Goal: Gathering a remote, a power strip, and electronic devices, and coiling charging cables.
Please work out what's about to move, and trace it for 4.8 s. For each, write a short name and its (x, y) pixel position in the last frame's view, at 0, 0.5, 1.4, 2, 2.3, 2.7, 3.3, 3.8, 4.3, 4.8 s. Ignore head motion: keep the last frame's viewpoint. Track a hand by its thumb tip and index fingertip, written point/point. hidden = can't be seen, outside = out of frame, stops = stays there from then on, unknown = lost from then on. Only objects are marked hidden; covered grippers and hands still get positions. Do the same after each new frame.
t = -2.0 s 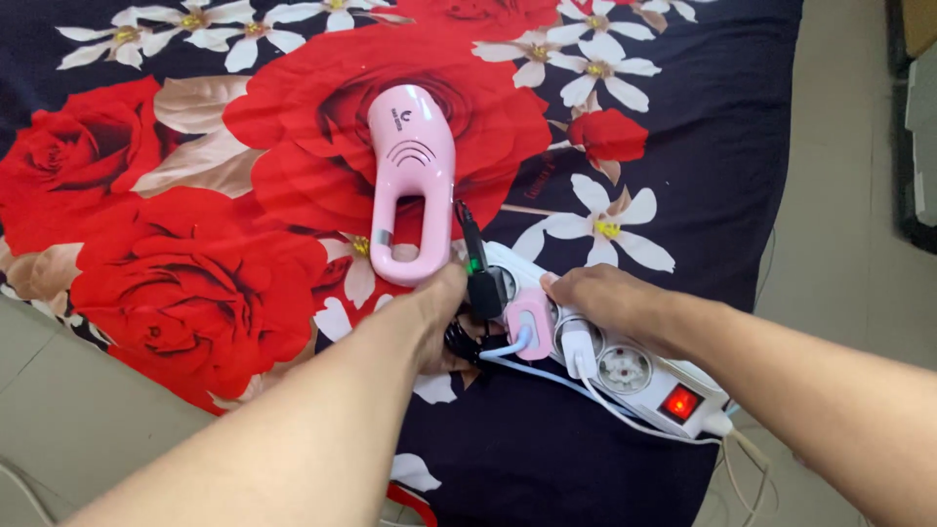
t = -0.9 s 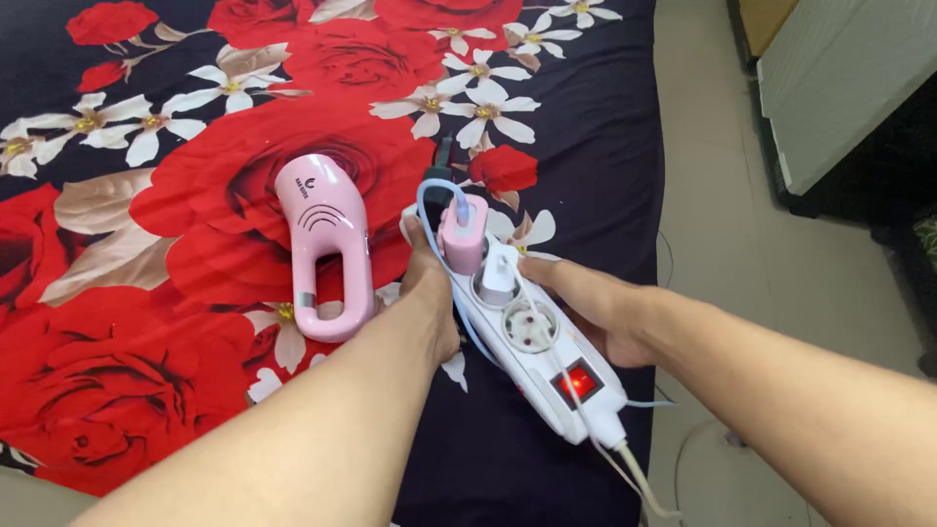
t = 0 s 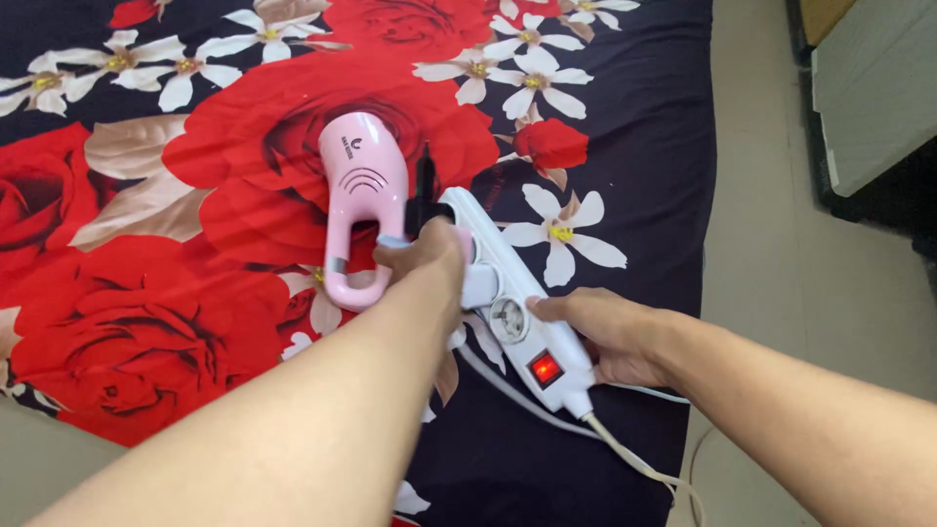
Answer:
white power strip: (509, 300) (506, 301) (549, 315) (561, 306) (563, 314) (566, 317) (565, 312) (565, 313) (578, 302) (578, 324)
white charger with white cable: (477, 285) (474, 294) (521, 294) (485, 325) (468, 337) stops
pink charger with blue cable: (461, 244) (448, 245) (504, 243) (512, 255) (525, 262) (538, 259) (545, 246) (507, 272) (509, 295) (510, 321)
black power adapter: (426, 209) (422, 215) (467, 213) (475, 225) (483, 217) (482, 195) (478, 194) (483, 229) (479, 217) (473, 199)
left hand: (454, 233)/(406, 251) (497, 270)/(441, 277) (534, 281)/(477, 275) (499, 283)/(409, 261) (494, 227)/(426, 206) (514, 269)/(480, 233) (511, 265)/(501, 243) (495, 272)/(460, 251) (512, 239)/(464, 234) (491, 224)/(458, 220)
right hand: (531, 304)/(522, 330) (513, 353)/(513, 308) (533, 287)/(527, 295) (548, 291)/(554, 283) (553, 293)/(552, 284) (538, 299)/(557, 281) (536, 284)/(549, 232) (542, 285)/(545, 240) (546, 279)/(543, 254) (554, 292)/(546, 272)

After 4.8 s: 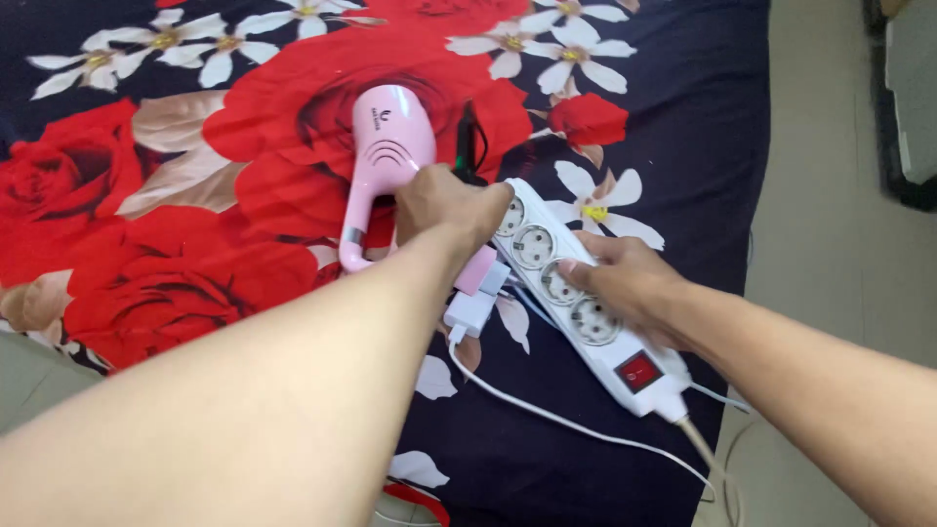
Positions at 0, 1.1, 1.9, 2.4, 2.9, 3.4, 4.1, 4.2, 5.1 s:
white power strip: (583, 297) outside hidden hidden hidden hidden hidden hidden hidden
black power adapter: (467, 170) (524, 359) stops
left hand: (483, 195)/(451, 193) outside unknown
right hand: (554, 264)/(547, 243) outside unknown

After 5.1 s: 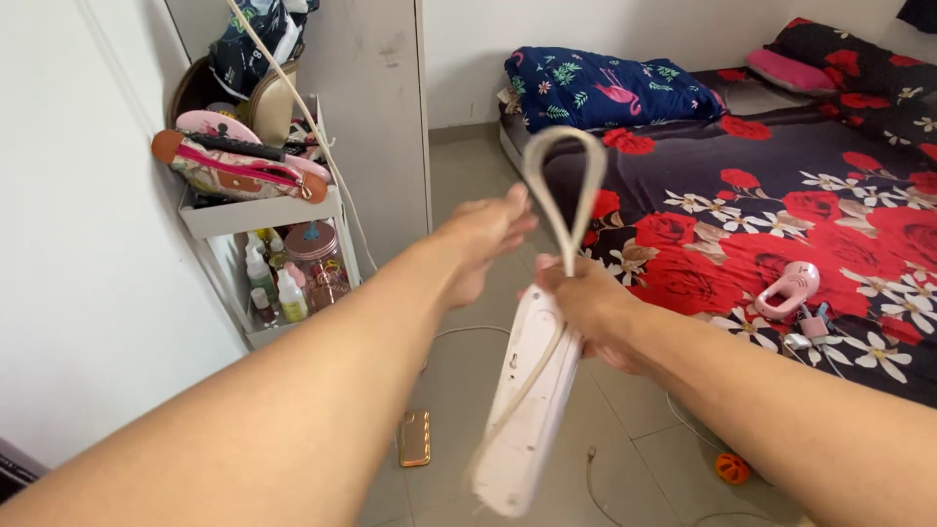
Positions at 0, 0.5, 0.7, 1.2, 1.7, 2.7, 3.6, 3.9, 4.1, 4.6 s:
white power strip: (527, 398) (515, 254) (494, 226) (411, 186) (324, 200) (263, 196) (271, 130) (255, 133) (257, 133) (272, 154)
left hand: (522, 192)/(531, 207) (413, 221)/(409, 243) (460, 267)/(414, 246) (392, 216)/(309, 186) (379, 210)/(323, 151) (267, 121)/(232, 166) (247, 115)/(277, 144) (256, 129)/(270, 138) (258, 132)/(260, 146) (282, 176)/(256, 164)
right hand: (539, 264)/(527, 289) (647, 273)/(599, 276) (628, 237)/(583, 253) (530, 163)/(498, 182) (391, 124)/(382, 140) (244, 111)/(241, 157) (238, 107)/(276, 98) (257, 134)/(286, 116) (253, 134)/(278, 121) (275, 159)/(298, 151)

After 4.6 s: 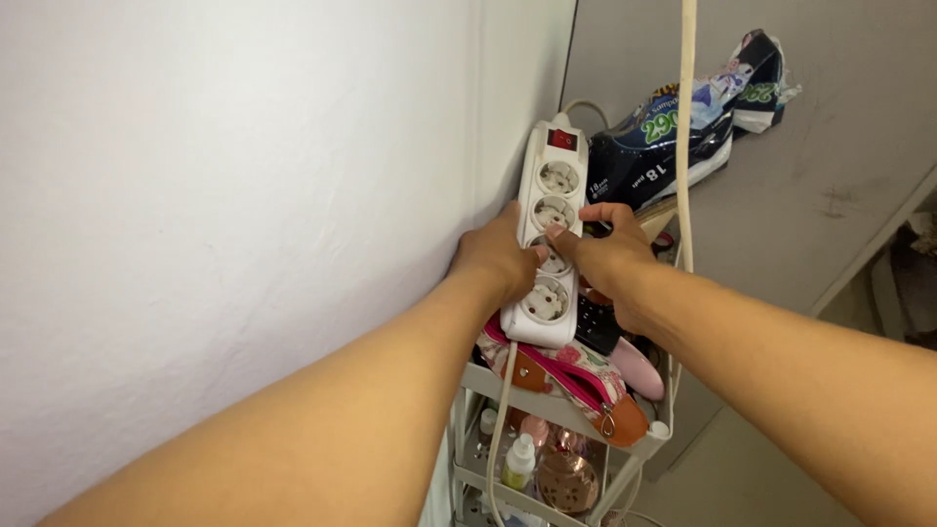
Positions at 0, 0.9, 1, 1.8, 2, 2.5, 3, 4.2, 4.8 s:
white power strip: (549, 231) (542, 211) (542, 211) (542, 211) (542, 211) (542, 211) (542, 211) hidden hidden
left hand: (546, 255)/(522, 219) (552, 286)/(501, 249) (552, 312)/(495, 278) outside outside outside outside/(844, 517) (581, 397)/(564, 381) (558, 399)/(535, 384)
right hand: (549, 231)/(580, 221) (587, 290)/(598, 270) (600, 318)/(601, 311) outside outside outside outside (633, 409)/(638, 397) (611, 387)/(606, 389)

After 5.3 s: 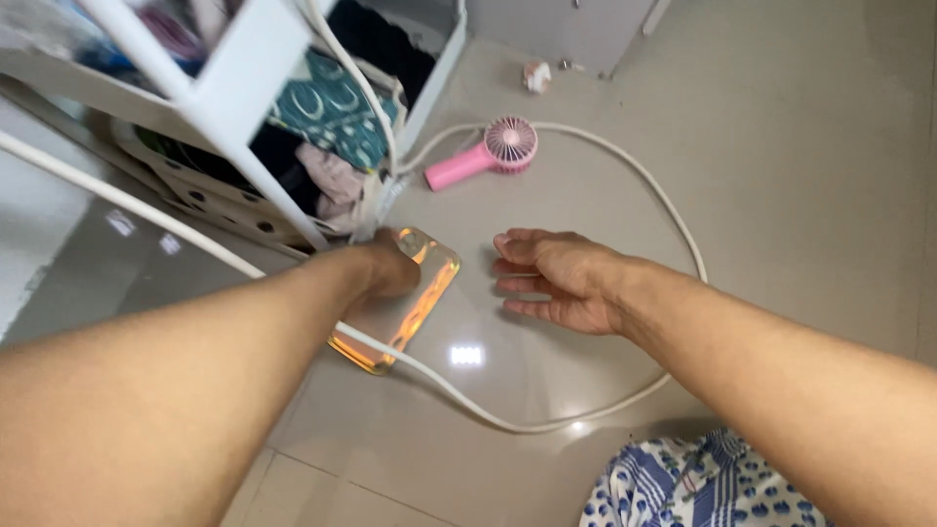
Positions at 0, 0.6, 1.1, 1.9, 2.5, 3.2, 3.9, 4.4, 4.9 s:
iridescent gold phone case: (403, 300) (416, 320) (478, 295) (501, 255) (523, 180) outside hidden hidden hidden
pink handheld fan: (489, 152) (489, 152) (507, 174) (500, 187) hidden hidden hidden hidden hidden
left hand: (399, 273)/(383, 235) (422, 321)/(424, 237) (483, 217)/(469, 201) (443, 262)/(428, 247) (498, 172)/(507, 158) unknown
right hand: (503, 243)/(499, 243) (492, 241)/(488, 244) (495, 274)/(494, 277) (539, 244)/(521, 242) (600, 139)/(579, 125) unknown

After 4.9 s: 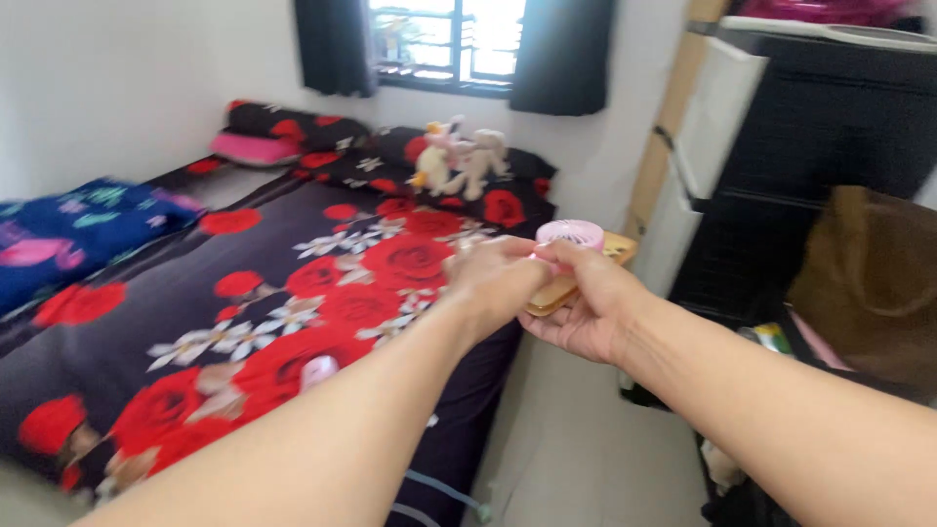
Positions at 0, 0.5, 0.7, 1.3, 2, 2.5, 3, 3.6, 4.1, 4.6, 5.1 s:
iridescent gold phone case: (583, 274) (631, 163) (631, 133) (601, 87) (606, 78) (615, 63) (669, 50) (729, 23) (764, 23) (752, 19) (761, 25)
pink handheld fan: (562, 243) (627, 151) (628, 125) (605, 80) (611, 67) (621, 53) (675, 36) (734, 12) (758, 29) (744, 27) (754, 28)
left hand: (550, 270)/(534, 256) (600, 163)/(600, 175) (603, 138)/(603, 146) (586, 90)/(592, 88) (592, 78)/(595, 74) (605, 66)/(612, 62) (661, 56)/(669, 51) (717, 38)/(727, 31) (733, 43)/(740, 30) (749, 43)/(740, 39) (742, 37)/(747, 29)
right hand: (542, 251)/(538, 257) (629, 150)/(620, 159) (631, 119)/(627, 132) (608, 73)/(603, 85) (616, 60)/(612, 73) (622, 52)/(622, 56) (675, 32)/(678, 42) (734, 16)/(751, 13) (759, 42)/(770, 36) (744, 39)/(754, 35) (747, 51)/(755, 50)

